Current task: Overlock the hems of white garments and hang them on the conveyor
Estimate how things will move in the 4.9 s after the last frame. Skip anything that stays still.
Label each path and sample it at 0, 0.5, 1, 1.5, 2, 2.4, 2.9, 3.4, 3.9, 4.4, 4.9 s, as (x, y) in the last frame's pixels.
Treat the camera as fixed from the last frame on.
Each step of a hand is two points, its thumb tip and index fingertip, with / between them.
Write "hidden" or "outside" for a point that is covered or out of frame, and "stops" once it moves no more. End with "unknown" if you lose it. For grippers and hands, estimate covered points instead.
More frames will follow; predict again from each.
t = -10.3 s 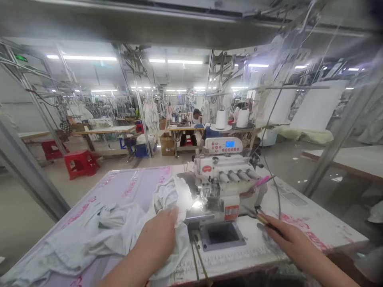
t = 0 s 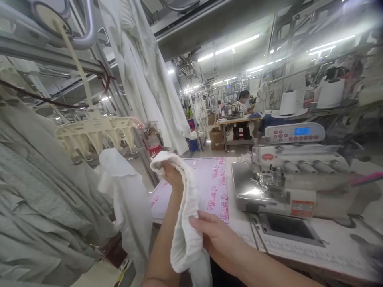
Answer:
white garment with elastic waistband: (186, 215) (188, 221) (190, 226) (191, 202) (191, 195) (191, 196) (196, 202) (193, 203) (196, 204) (199, 208) (199, 204)

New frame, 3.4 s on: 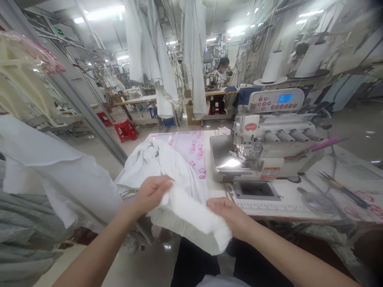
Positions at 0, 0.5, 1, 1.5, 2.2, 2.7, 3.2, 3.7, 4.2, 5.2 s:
white garment with elastic waistband: (171, 187) (173, 188) (177, 192) (177, 186) (177, 187) (173, 185) (170, 182) (168, 184) (184, 172) (187, 164)
left hand: (168, 181)/(166, 192) (176, 189)/(170, 202) (171, 193)/(169, 203) (183, 188)/(182, 190) (192, 199)/(187, 207) (193, 193)/(197, 199) (184, 199)/(188, 195) (167, 183)/(174, 176) (233, 153)/(234, 156) (230, 151)/(228, 144)
right hand: (210, 207)/(210, 218) (220, 227)/(211, 228) (229, 228)/(245, 242) (236, 218)/(244, 229) (215, 208)/(224, 209) (220, 201)/(225, 207) (210, 201)/(218, 207) (199, 205)/(213, 209) (244, 185)/(241, 191) (242, 173)/(246, 184)

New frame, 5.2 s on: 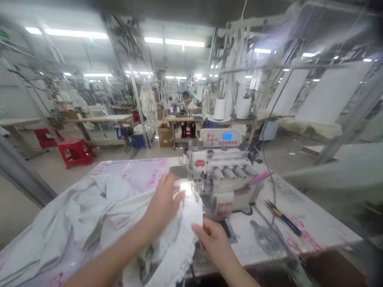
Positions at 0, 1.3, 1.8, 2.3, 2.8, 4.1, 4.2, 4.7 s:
white garment with elastic waistband: (123, 219) (130, 219) (134, 240) (136, 245) (136, 244) (135, 235) (135, 234) (138, 223)
left hand: (181, 193)/(180, 184) (180, 233)/(175, 226) outside outside outside (163, 201)/(160, 211) (163, 198)/(161, 208) (182, 253)/(180, 267)
right hand: (192, 222)/(198, 235) (196, 218)/(207, 233) outside outside outside (191, 273)/outside (191, 268)/outside (192, 221)/(199, 231)

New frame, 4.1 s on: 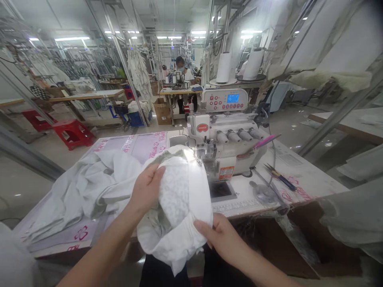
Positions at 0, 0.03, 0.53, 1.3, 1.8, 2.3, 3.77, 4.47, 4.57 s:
white garment with elastic waistband: (141, 195) (141, 195) (142, 186) (145, 218) (142, 215) (140, 200) (142, 224) (141, 221) (142, 219)
left hand: (165, 167)/(163, 177) (165, 164)/(163, 174) (187, 208)/(186, 219) (190, 244)/(194, 245) (154, 195)/(152, 206) (142, 160)/(141, 169) unknown
right hand: (196, 222)/(204, 238) (196, 218)/(204, 233) (195, 183)/(201, 191) (197, 277)/outside (195, 270)/outside (194, 229)/(205, 247) (194, 276)/outside (197, 265)/outside (198, 265)/outside

